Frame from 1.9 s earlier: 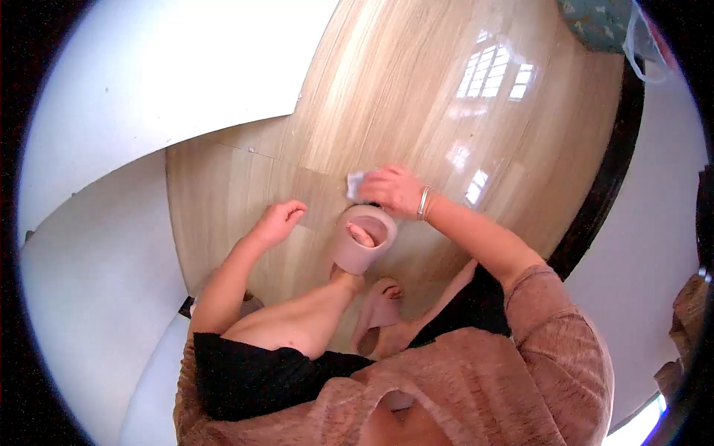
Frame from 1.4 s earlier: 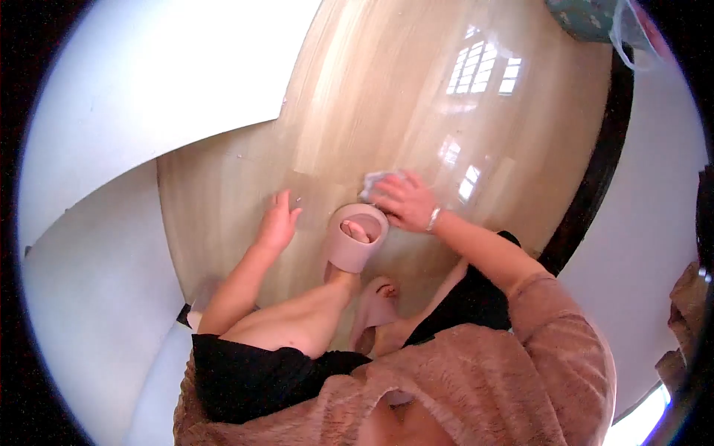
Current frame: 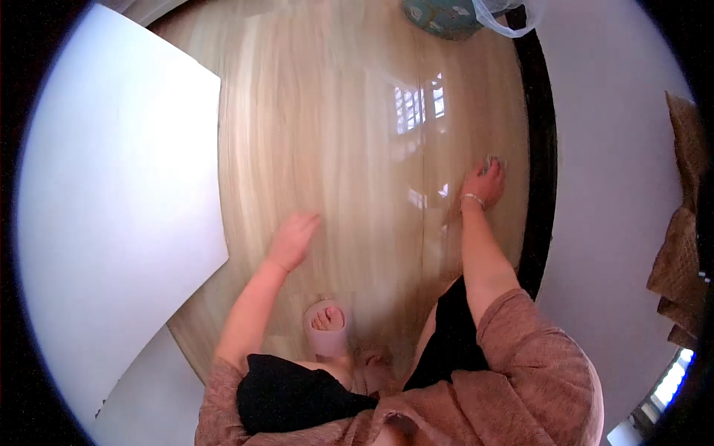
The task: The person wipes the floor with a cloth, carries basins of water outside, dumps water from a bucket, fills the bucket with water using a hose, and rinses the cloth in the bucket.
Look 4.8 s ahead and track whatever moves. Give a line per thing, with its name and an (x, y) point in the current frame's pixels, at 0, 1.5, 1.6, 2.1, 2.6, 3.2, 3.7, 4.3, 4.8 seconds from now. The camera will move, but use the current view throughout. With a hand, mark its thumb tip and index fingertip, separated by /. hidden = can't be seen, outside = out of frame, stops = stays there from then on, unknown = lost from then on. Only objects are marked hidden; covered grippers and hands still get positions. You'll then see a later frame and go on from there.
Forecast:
grey cleaning cloth: (491, 166) (398, 133) (388, 108) (467, 86) (477, 74) (471, 51) (466, 34) (371, 41) outside
green trash bin with plastic liner: (452, 16) (452, 16) (452, 16) (452, 16) (452, 16) outside outside stops
left hand: (311, 236)/(317, 221) (307, 166)/(308, 143) (303, 167)/(305, 145) (294, 149)/(298, 129) (323, 85)/(320, 66) (322, 88)/(319, 70) (322, 86)/(320, 70) (361, 47)/(364, 35) outside
right hand: (482, 162)/(495, 160) (416, 104)/(393, 110) (402, 77)/(385, 87) (473, 60)/(472, 70) (480, 67)/(487, 71) (419, 12)/(429, 13) (463, 29)/(467, 27) (381, 56)/(376, 37) (364, 0)/outside

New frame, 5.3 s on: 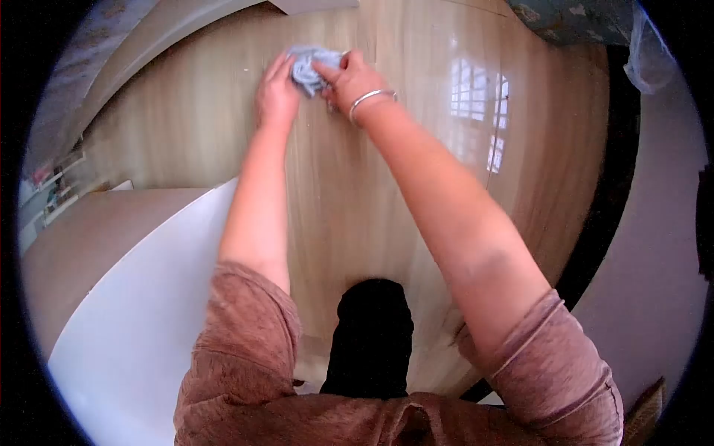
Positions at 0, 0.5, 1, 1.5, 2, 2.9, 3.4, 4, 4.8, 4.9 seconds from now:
grey cleaning cloth: (312, 67) (382, 225) (509, 204) (432, 174) (561, 125) (448, 232) (516, 333) hidden hidden hidden
left hand: (286, 75)/(294, 56) (375, 248)/(372, 239) (471, 233)/(474, 219) (375, 253)/(359, 230) (373, 249)/(361, 226) (365, 251)/(355, 231) (405, 296)/(406, 290) outside unknown
right hand: (328, 88)/(318, 63) (395, 238)/(383, 229) (477, 212)/(502, 191) (440, 196)/(424, 189) (556, 136)/(555, 119) (449, 246)/(446, 236) (554, 315)/(520, 310) unknown

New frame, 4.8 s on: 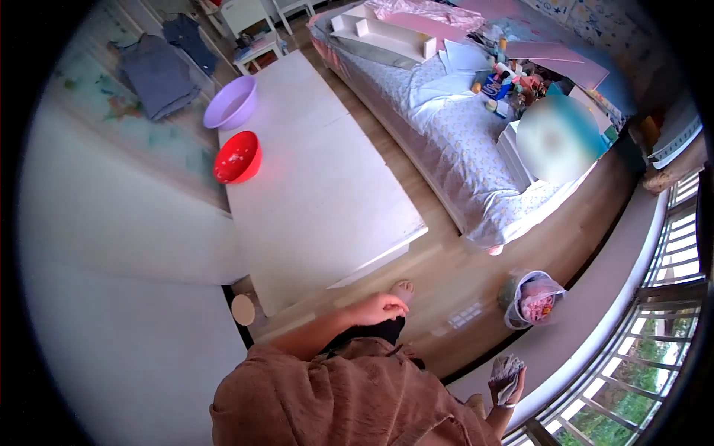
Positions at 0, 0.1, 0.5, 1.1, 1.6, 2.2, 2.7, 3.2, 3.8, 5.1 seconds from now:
grey cleaning cloth: (507, 377) (515, 356) (526, 251) (476, 139) (429, 115) (359, 82) (351, 86) (299, 70) (259, 75) (306, 32)
red plastic basin: (238, 157) (238, 157) (238, 157) (238, 157) (238, 157) (238, 157) (238, 157) (235, 163) (241, 180) (273, 48)
purple plastic basin: (230, 104) (230, 104) (230, 104) (230, 104) (230, 104) (230, 104) (230, 104) (230, 104) (231, 107) (275, 63)
left hand: (401, 312)/(406, 312) (407, 282)/(413, 283) (399, 221)/(404, 223) (406, 222)/(408, 222) (371, 210)/(373, 210) (347, 164)/(346, 166) (261, 212)/(260, 215) (231, 139)/(228, 140) (246, 153)/(251, 156) (265, 41)/(258, 49)
right hand: (526, 367)/(512, 361) (537, 345)/(523, 337) (541, 227)/(520, 229) (464, 115)/(454, 131) (415, 91)/(407, 114) (344, 72)/(343, 85) (331, 73)/(335, 92) (286, 64)/(286, 73) (246, 77)/(251, 80) (291, 34)/(292, 39)

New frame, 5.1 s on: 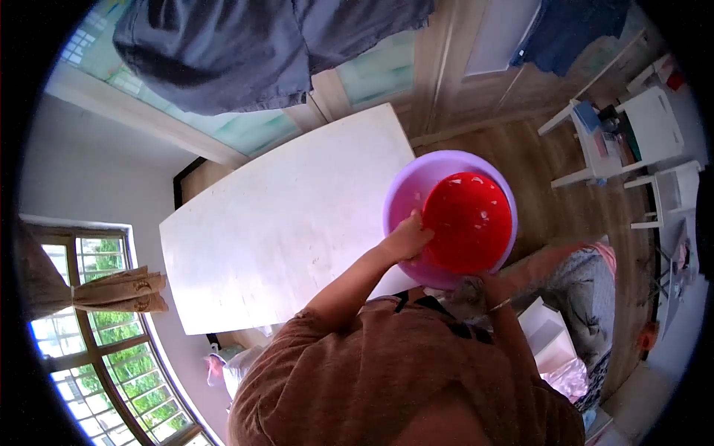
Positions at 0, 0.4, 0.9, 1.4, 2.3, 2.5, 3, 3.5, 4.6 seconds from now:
grey cleaning cloth: (466, 297) (490, 297) (563, 261) (582, 247) (651, 252) (660, 255) (671, 269) (670, 303) (653, 378)
red plastic basin: (466, 223) (509, 228) (569, 201) (593, 208) (658, 258) (666, 264) (672, 284) (667, 323) (647, 391)
purple plastic basin: (446, 219) (495, 218) (574, 196) (601, 205) (666, 249) (672, 255) (677, 278) (671, 319) (650, 390)
left hand: (426, 232)/(423, 209) (482, 229)/(467, 209) (561, 197)/(560, 181) (619, 181)/(618, 179) (658, 167)/(657, 167) (657, 169)/(655, 169) (669, 193)/(668, 192) (686, 274)/(685, 276) unknown
right hand: (477, 268)/(478, 261) (505, 278)/(500, 274) (576, 242)/(570, 235) (594, 241)/(595, 240) (655, 261)/(654, 254) (663, 264)/(663, 258) (672, 278)/(672, 273) (669, 313)/(671, 309) (651, 385)/(652, 382)

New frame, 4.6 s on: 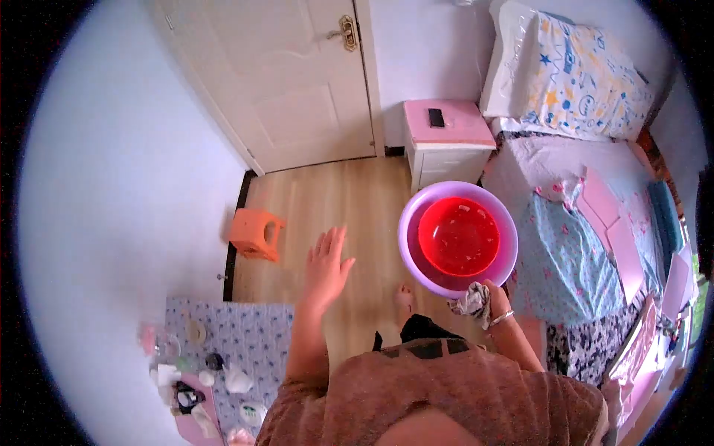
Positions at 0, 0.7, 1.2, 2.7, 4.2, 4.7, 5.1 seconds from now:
grey cleaning cloth: (472, 303) (405, 139) (391, 105) (403, 96) (299, 74) stops
red plastic basin: (459, 236) (397, 105) (393, 83) (375, 79) (291, 66) (283, 64) (284, 64)
purple plastic basin: (457, 240) (397, 107) (391, 85) (378, 80) (290, 66) (283, 65) (284, 66)
cream door with brass handle: (284, 78) (284, 78) (306, 6) (222, 70) (195, 122) (194, 133) (198, 130)
left hand: (351, 262)/(342, 232) (326, 56)/(322, 44) (345, 40)/(341, 36) (314, 57)/(299, 51) (296, 94)/(293, 96) stops
right hand: (484, 283)/(474, 289) (414, 126)/(410, 130) (400, 96)/(396, 99) (402, 87)/(399, 90) (299, 69)/(298, 73) (291, 69)/(292, 72) (296, 66)/(296, 68)

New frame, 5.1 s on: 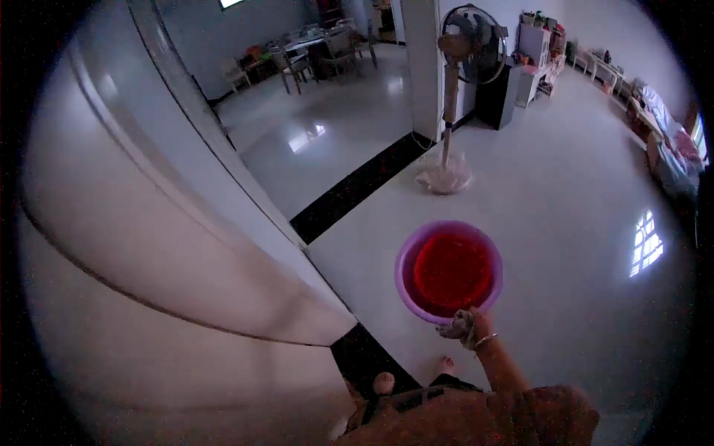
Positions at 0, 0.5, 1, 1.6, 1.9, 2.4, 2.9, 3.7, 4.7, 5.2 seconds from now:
grey cleaning cloth: (459, 328) (489, 288) (503, 275) (512, 287) (509, 286) (500, 300) (373, 181) (289, 117) (352, 61) (382, 59)
red plastic basin: (453, 270) (481, 234) (496, 225) (514, 239) (525, 245) (517, 258) (375, 154) (284, 107) (353, 56) (388, 53)
purple plastic basin: (448, 273) (479, 237) (494, 226) (512, 240) (523, 244) (515, 258) (373, 156) (284, 107) (352, 56) (387, 54)
cream door with brass handle: (156, 368) (192, 372) (205, 370) hidden hidden hidden hidden hidden hidden hidden
left hand: (395, 377)/(390, 373) (406, 362)/(401, 362) (440, 337)/(435, 339) (456, 292)/(452, 294) (399, 262)/(395, 265) (424, 238)/(424, 240) (293, 218)/(293, 219) (248, 116)/(248, 120) (326, 62)/(325, 63) (352, 55)/(352, 57)
right hand: (464, 314)/(460, 317) (497, 272)/(492, 275) (513, 258)/(508, 262) (521, 275)/(515, 279) (519, 278)/(515, 280) (500, 290)/(507, 286) (379, 170)/(375, 175) (291, 111)/(290, 113) (353, 59)/(353, 61) (387, 57)/(384, 58)

